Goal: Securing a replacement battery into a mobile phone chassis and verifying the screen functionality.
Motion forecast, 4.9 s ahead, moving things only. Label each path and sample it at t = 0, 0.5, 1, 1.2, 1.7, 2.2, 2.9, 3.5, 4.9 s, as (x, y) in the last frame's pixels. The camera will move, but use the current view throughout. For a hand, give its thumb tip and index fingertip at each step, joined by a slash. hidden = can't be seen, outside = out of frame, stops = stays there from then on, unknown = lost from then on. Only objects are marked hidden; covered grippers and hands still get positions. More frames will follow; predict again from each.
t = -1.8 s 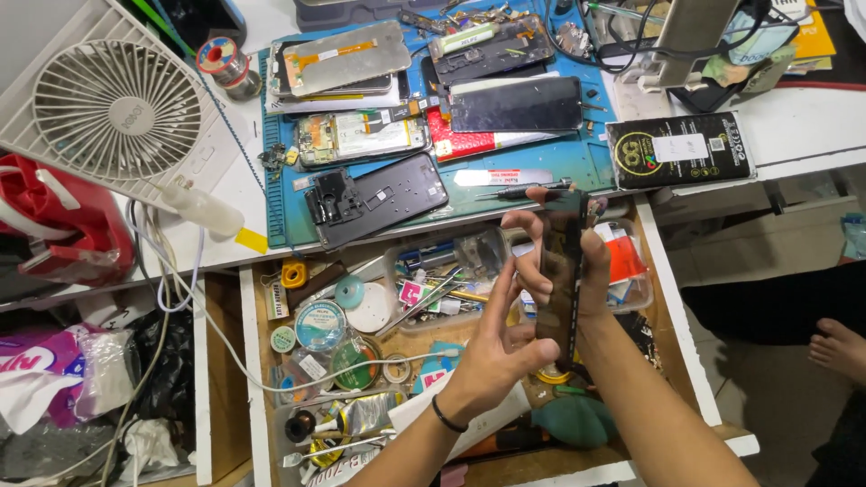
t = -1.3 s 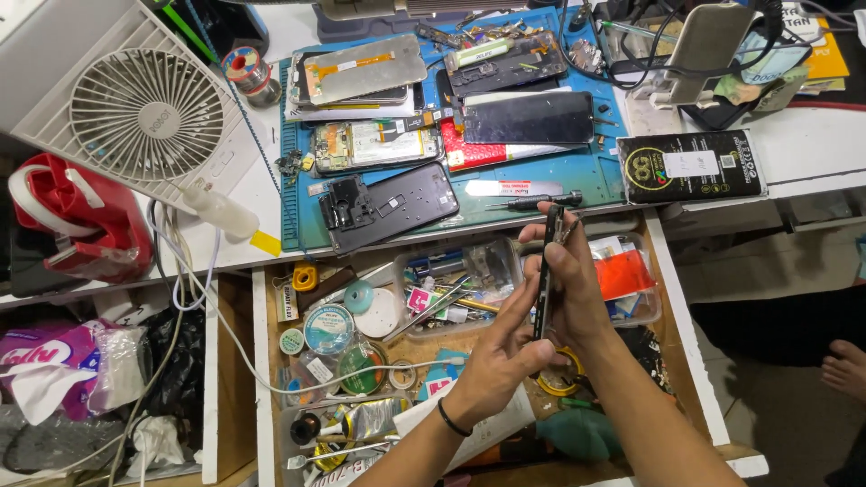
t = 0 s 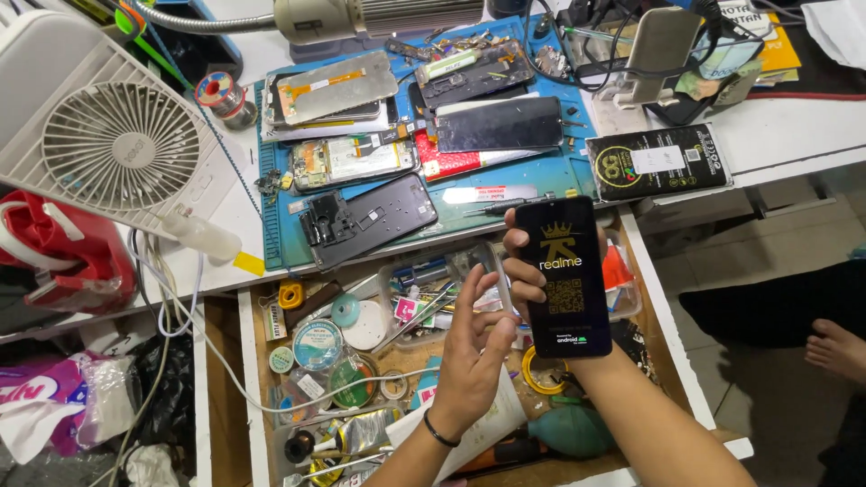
right hand: (598, 230)/(514, 218) (605, 228)/(523, 214) (600, 231)/(517, 218) (598, 233)/(516, 221) (599, 233)/(512, 222) (598, 234)/(511, 223) (597, 235)/(511, 224) (595, 236)/(509, 227) (586, 238)/(499, 227)

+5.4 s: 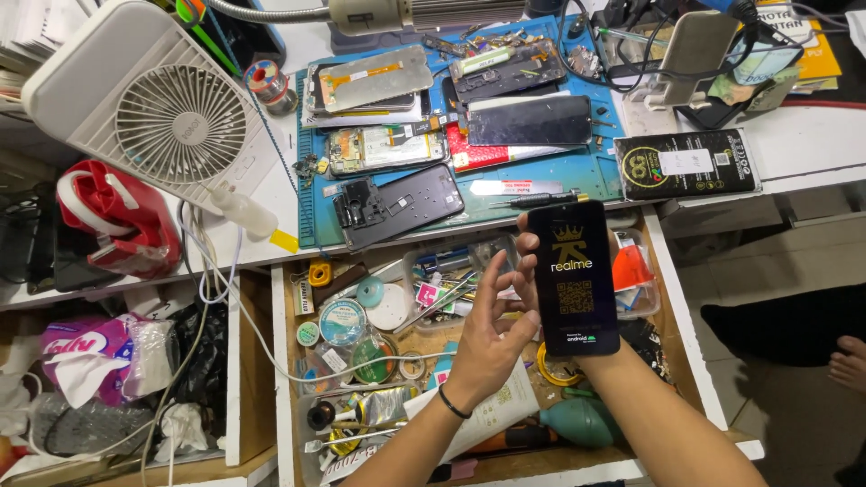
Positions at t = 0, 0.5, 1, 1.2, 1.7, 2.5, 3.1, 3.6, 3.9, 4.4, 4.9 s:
black Realme smartphone: (574, 279) (572, 278) (557, 286) (555, 286) (564, 283) (534, 288) (551, 286) (585, 284) (583, 277) (586, 280) (574, 286)
left hand: (534, 312)/(503, 253) (544, 328)/(509, 264) (493, 287)/(498, 266) (495, 289)/(498, 271) (510, 302)/(475, 243) (569, 353)/(497, 253) (585, 361)/(505, 258) (556, 343)/(496, 268) (537, 317)/(495, 255) (530, 301)/(537, 310) (532, 308)/(540, 309)
right hand: (595, 235)/(532, 226) (591, 238)/(530, 232) (587, 239)/(507, 231) (586, 240)/(506, 231) (591, 234)/(512, 223) (551, 250)/(501, 227) (584, 247)/(512, 225) (611, 231)/(531, 213) (622, 235)/(541, 216) (632, 239)/(547, 216) (621, 246)/(537, 217)

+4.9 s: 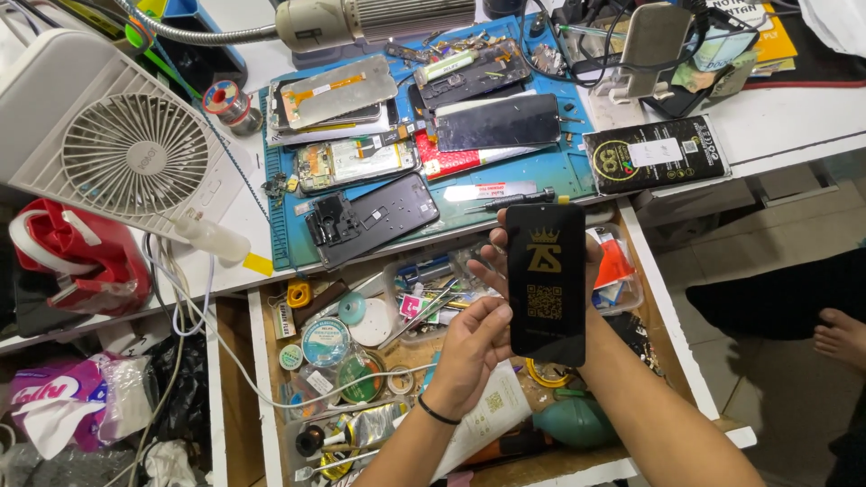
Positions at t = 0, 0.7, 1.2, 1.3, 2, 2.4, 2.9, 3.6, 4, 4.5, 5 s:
black Realme smartphone: (547, 284) (528, 307) (516, 319) (514, 320) (511, 326) (506, 321) (489, 306) (385, 263) (397, 263) (411, 267) (414, 268)
left hand: (508, 309)/(517, 310) (514, 323)/(530, 311) (514, 328)/(523, 320) (514, 327)/(523, 319) (510, 334)/(521, 309) (507, 332)/(511, 289) (489, 315)/(491, 280) (394, 270)/(377, 247) (402, 272)/(389, 248) (411, 277)/(402, 248) (384, 273)/(397, 239)
right hand: (588, 241)/(503, 218) (575, 277)/(484, 233) (556, 282)/(470, 249) (552, 281)/(467, 250) (547, 281)/(457, 255) (540, 276)/(447, 255) (538, 248)/(437, 269) (507, 232)/(454, 240) (493, 249)/(449, 256) (481, 261)/(444, 260) (479, 264)/(439, 262)

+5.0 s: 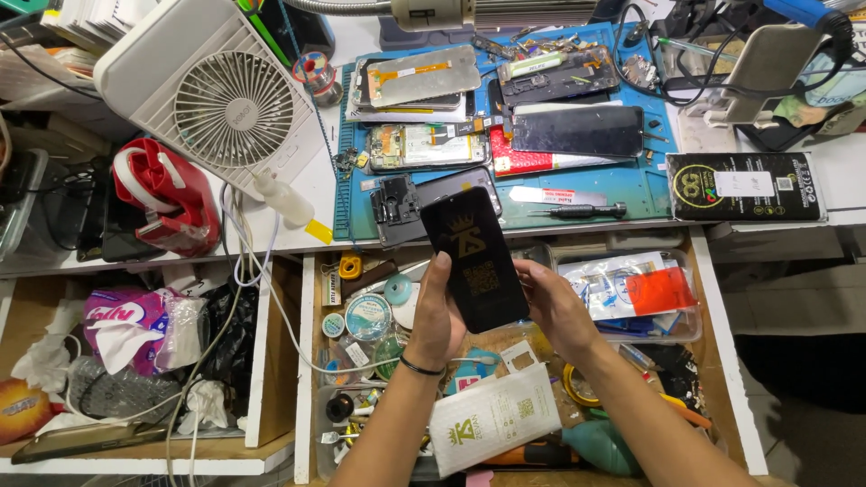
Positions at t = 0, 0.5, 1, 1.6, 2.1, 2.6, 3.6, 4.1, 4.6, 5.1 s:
black Realme smartphone: (474, 260) (475, 261) (475, 261) (476, 260) (477, 261) (477, 262) (467, 261) (464, 262) (469, 260) (491, 281)
left hand: (446, 259)/(463, 229) (418, 255)/(461, 226) (421, 251)/(462, 224) (430, 255)/(467, 230) (434, 255)/(471, 230) (435, 255)/(471, 232) (421, 250)/(479, 237) (418, 248)/(478, 234) (422, 247)/(486, 232) (451, 261)/(498, 251)
right hand: (540, 267)/(498, 259) (541, 271)/(500, 259) (540, 271)/(498, 260) (539, 270)/(496, 259) (539, 270)/(495, 259) (540, 270)/(499, 261) (534, 271)/(494, 267) (525, 273)/(488, 275) (523, 273)/(493, 276) (548, 265)/(523, 269)

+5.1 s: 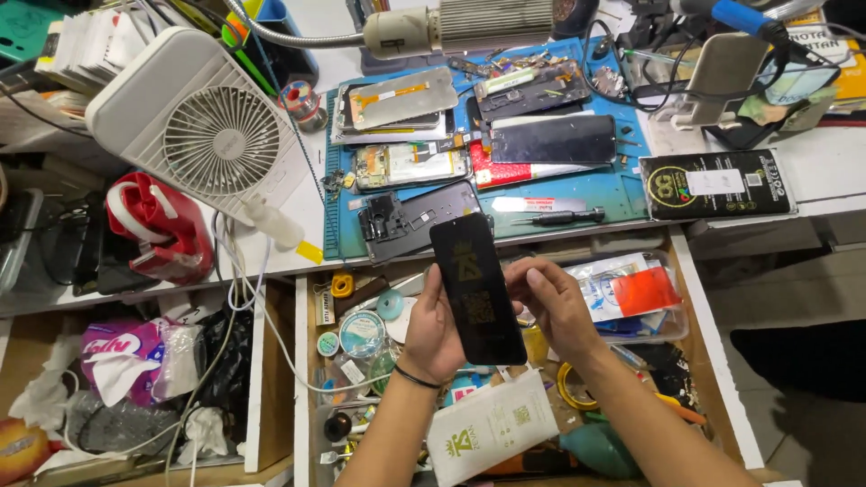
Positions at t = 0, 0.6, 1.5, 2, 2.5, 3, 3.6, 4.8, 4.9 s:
black Realme smartphone: (478, 289) (491, 306) (494, 312) (493, 306) (497, 301) (494, 292) (475, 276) stops
left hand: (437, 272)/(482, 260) (451, 278)/(503, 274) (461, 278)/(507, 270) (458, 276)/(506, 268) (457, 275)/(502, 267) (455, 274)/(493, 259) (434, 272)/(460, 244) (436, 270)/(469, 243) (436, 271)/(467, 244)
right hand: (531, 270)/(509, 275) (524, 288)/(512, 291) (517, 302)/(518, 304) (522, 292)/(523, 295) (534, 282)/(524, 290) (538, 274)/(520, 277) (523, 285)/(502, 248) (510, 306)/(500, 249) (496, 319)/(497, 249)

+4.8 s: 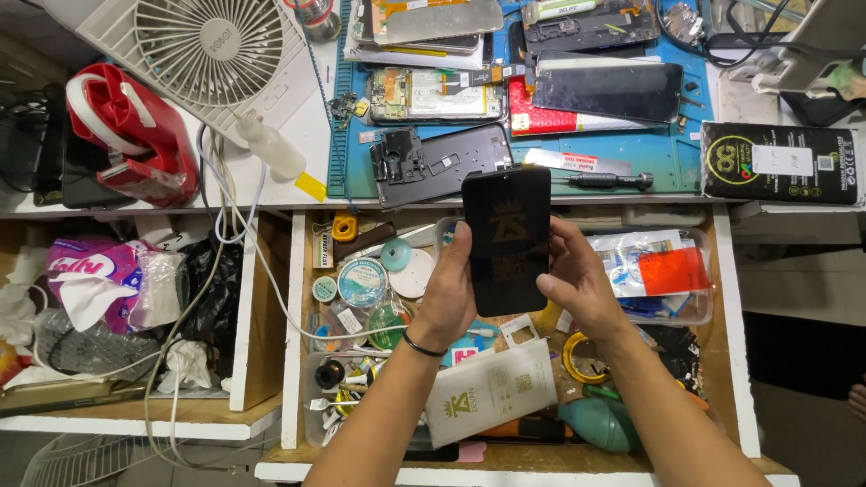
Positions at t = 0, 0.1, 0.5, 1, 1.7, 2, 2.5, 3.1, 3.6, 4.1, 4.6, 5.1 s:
right hand: (539, 277)/(535, 211) (520, 288)/(532, 210) (545, 271)/(530, 207) (539, 280)/(532, 205) (513, 293)/(532, 205) (525, 286)/(531, 207) (566, 266)/(532, 209) (561, 259)/(531, 208) (524, 297)/(531, 208) (528, 285)/(530, 206) (535, 271)/(529, 204) (545, 265)/(531, 210)

